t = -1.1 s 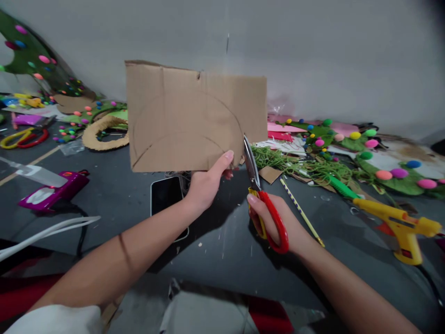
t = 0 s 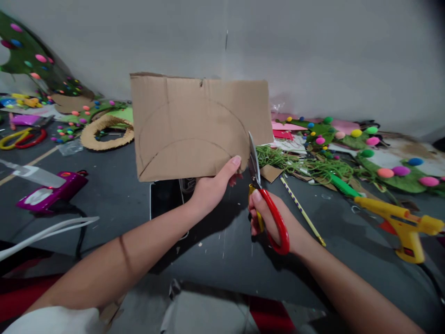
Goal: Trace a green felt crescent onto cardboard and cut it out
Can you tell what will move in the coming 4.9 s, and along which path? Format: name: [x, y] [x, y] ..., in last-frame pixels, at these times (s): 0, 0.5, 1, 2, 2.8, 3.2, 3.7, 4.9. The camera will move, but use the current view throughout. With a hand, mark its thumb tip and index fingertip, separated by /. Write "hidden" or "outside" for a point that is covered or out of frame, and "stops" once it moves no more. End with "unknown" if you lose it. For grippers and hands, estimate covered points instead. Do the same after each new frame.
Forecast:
brown cardboard sheet with traced crescent: [197, 128] [202, 131] [202, 132] [208, 133] [217, 131] [229, 119] [229, 115] [231, 120]
scissors with red and yellow handles: [259, 188] [260, 190] [262, 189] [265, 187] [270, 186] [276, 179] [278, 176] [278, 176]
left hand: [238, 157]/[237, 173] [241, 158]/[241, 177] [241, 158]/[241, 178] [242, 163]/[242, 182] [251, 165]/[246, 182] [218, 136]/[217, 140] [217, 142]/[211, 138] [218, 143]/[212, 138]
right hand: [250, 190]/[250, 209] [244, 190]/[256, 213] [243, 192]/[261, 213] [251, 187]/[263, 210] [255, 185]/[268, 210] [263, 176]/[272, 203] [266, 177]/[263, 197] [269, 175]/[268, 198]

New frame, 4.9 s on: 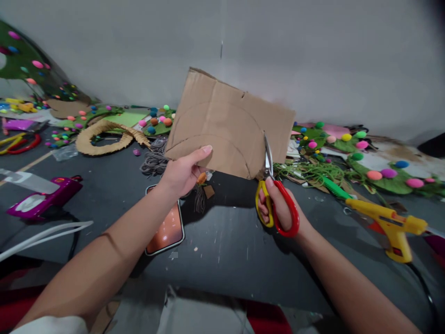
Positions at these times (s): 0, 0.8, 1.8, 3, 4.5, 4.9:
brown cardboard sheet with traced crescent: [225, 126] [208, 124] [186, 108] [197, 116] [203, 123] [203, 124]
scissors with red and yellow handles: [272, 180] [255, 188] hidden [267, 193] stops
left hand: [213, 148]/[208, 143] [225, 152]/[216, 145] [187, 135]/[176, 117] [198, 151]/[188, 122] [203, 156]/[199, 133] [204, 156]/[199, 130]
right hand: [263, 179]/[262, 201] [243, 195]/[239, 210] unknown

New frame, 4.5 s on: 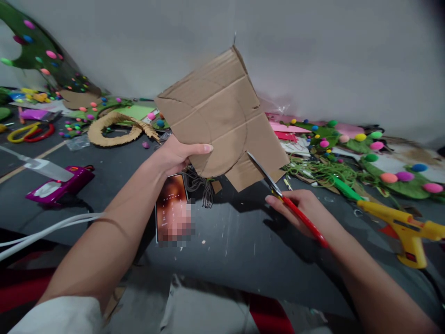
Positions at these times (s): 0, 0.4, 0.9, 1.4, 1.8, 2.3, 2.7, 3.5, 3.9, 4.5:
brown cardboard sheet with traced crescent: [216, 116] [215, 117] [216, 116] [191, 95] [214, 100] [227, 112] [227, 115] [227, 116] [227, 119] [229, 124]
scissors with red and yellow handles: [281, 196] [279, 193] [279, 193] [287, 186] [280, 184] [284, 180] [285, 182] [284, 183] [287, 182] [288, 184]
left hand: [214, 150]/[209, 127] [215, 150]/[210, 123] [214, 149]/[210, 127] [201, 128]/[190, 109] [228, 137]/[217, 119] [248, 154]/[238, 138] [249, 158]/[242, 146] [251, 161]/[246, 150] [248, 162]/[244, 145] [249, 163]/[244, 145]
right hand: [263, 200]/[294, 213] [263, 200]/[286, 211] [262, 199]/[291, 212] [272, 189]/[294, 206] [273, 185]/[271, 207] [271, 179]/[265, 202] [272, 181]/[269, 205] [270, 182]/[280, 207] [273, 183]/[276, 203] [274, 182]/[284, 209]

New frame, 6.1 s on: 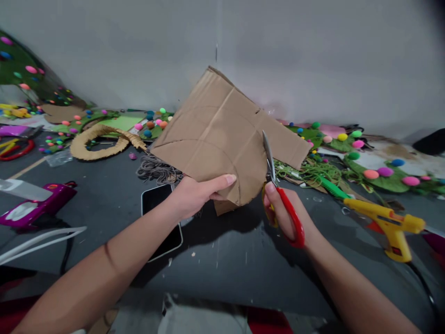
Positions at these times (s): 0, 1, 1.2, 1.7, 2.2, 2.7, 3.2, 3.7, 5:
brown cardboard sheet with traced crescent: [218, 138] [219, 137] [221, 137] [223, 139] [223, 141] [174, 106] [231, 171] [271, 143] [261, 102]
scissors with red and yellow handles: [276, 186] [276, 185] [277, 186] [277, 184] [276, 184] [268, 187] [290, 174] [321, 172] [272, 189]
left hand: [238, 177]/[234, 160] [239, 178]/[235, 160] [240, 179]/[236, 162] [240, 182]/[237, 164] [240, 179]/[235, 159] [194, 142]/[186, 128] [208, 177]/[209, 169] [236, 185]/[237, 170] [216, 157]/[214, 145]
right hand: [263, 181]/[268, 208] [264, 182]/[274, 209] [265, 183]/[279, 211] [265, 180]/[270, 208] [265, 181]/[273, 208] [260, 193]/[264, 212] [266, 185]/[273, 191] [282, 171]/[288, 180] [257, 190]/[275, 208]

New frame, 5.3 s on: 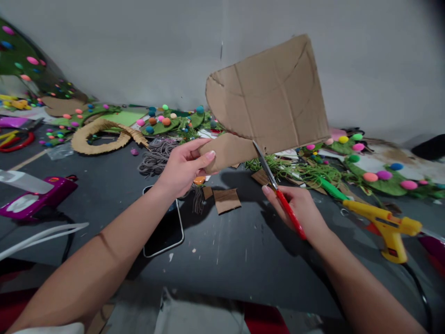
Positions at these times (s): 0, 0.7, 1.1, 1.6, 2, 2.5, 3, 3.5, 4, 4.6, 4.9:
brown cardboard sheet with traced crescent: [270, 98] [246, 105] [224, 105] [234, 111] [236, 120] [236, 127] [233, 133] [226, 137] [208, 133] [214, 129] [214, 131]
scissors with red and yellow handles: [276, 189] [271, 195] [269, 198] [274, 185] [280, 180] [278, 182] [280, 183] [272, 178] [255, 168] stops
left hand: [219, 155]/[217, 143] [197, 130]/[198, 127] [189, 129]/[184, 128] [215, 151]/[211, 140] [238, 171]/[234, 158] [246, 181]/[241, 163] [247, 181]/[241, 163] [227, 158]/[222, 147] [208, 153]/[203, 138] [212, 155]/[209, 143] [210, 154]/[208, 143]

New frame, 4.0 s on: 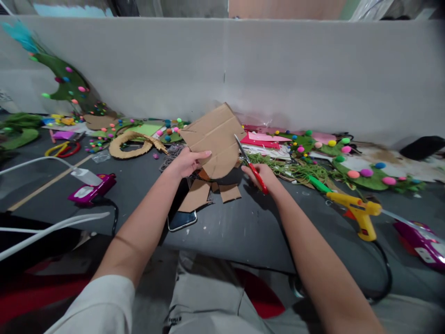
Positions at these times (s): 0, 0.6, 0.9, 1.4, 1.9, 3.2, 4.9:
brown cardboard sheet with traced crescent: [214, 139] [218, 136] [218, 137] [218, 137] [218, 138] [207, 127] [218, 138]
left hand: [214, 153]/[210, 143] [217, 155]/[215, 147] [216, 154]/[214, 146] [217, 155]/[214, 145] [217, 154]/[214, 145] [203, 141]/[196, 134] [213, 151]/[208, 141]
right hand: [238, 166]/[252, 177] [243, 167]/[254, 179] [241, 166]/[255, 179] [242, 166]/[254, 180] [241, 166]/[256, 179] [235, 170]/[242, 186] [240, 166]/[244, 183]

